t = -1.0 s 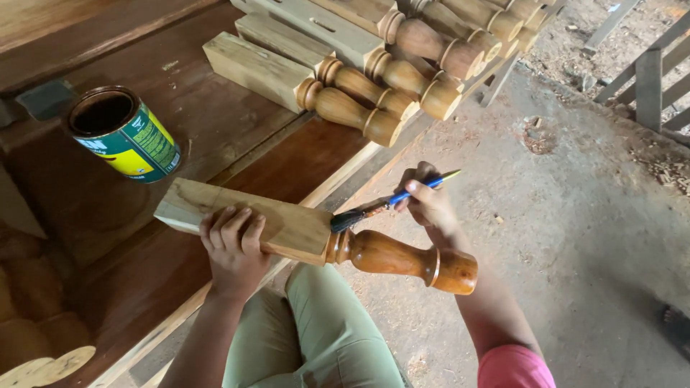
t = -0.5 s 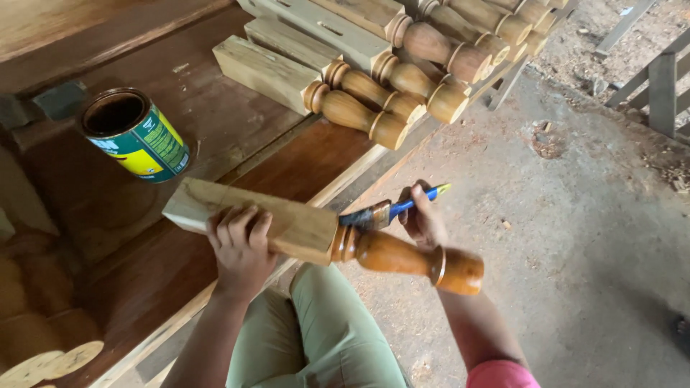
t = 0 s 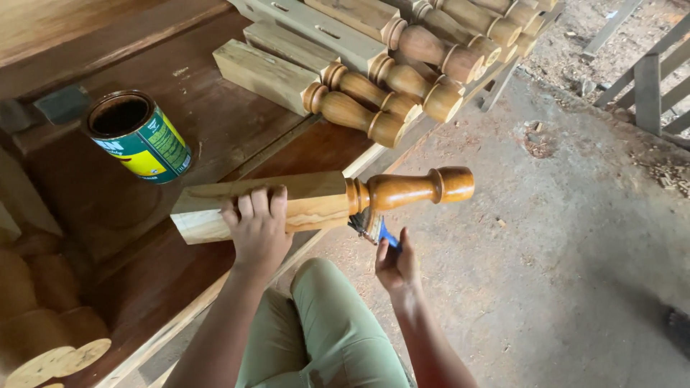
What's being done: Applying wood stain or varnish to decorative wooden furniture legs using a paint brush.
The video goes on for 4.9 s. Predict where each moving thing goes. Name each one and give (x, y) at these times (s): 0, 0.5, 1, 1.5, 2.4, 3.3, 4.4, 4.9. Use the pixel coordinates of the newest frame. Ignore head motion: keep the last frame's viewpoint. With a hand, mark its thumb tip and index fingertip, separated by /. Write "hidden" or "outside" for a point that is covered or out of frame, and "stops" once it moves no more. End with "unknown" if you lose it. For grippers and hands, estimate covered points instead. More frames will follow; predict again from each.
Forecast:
turned wooden furniture leg with square top: (323, 200) (325, 210) (322, 209) (319, 213) (317, 178) stops
blue-handled paint brush: (383, 236) (386, 259) (509, 255) (523, 195) (516, 182) (457, 201) (379, 215) (372, 214)
left hand: (285, 219)/(281, 190) (283, 212)/(283, 199) (285, 213)/(284, 199) (283, 215)/(282, 201) (295, 208)/(287, 152) stops
right hand: (410, 229)/(394, 236) (416, 260)/(395, 263) (571, 271)/(542, 270) (525, 165)/(530, 178) (573, 183)/(556, 184) (467, 184)/(468, 191) (369, 219)/(379, 229) (378, 211)/(386, 214)

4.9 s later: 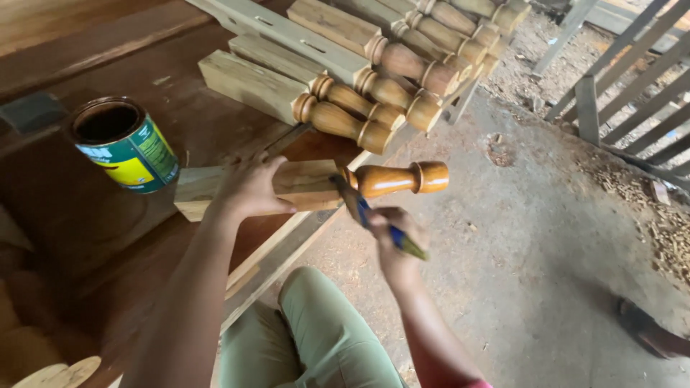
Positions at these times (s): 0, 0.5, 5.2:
turned wooden furniture leg with square top: (314, 185) (310, 182) (41, 245)
blue-handled paint brush: (371, 218) (535, 168) hidden
left hand: (294, 214)/(281, 156) (290, 211)/(278, 154) (315, 217)/(308, 171)
right hand: (377, 214)/(384, 217) (551, 194)/(534, 182) unknown

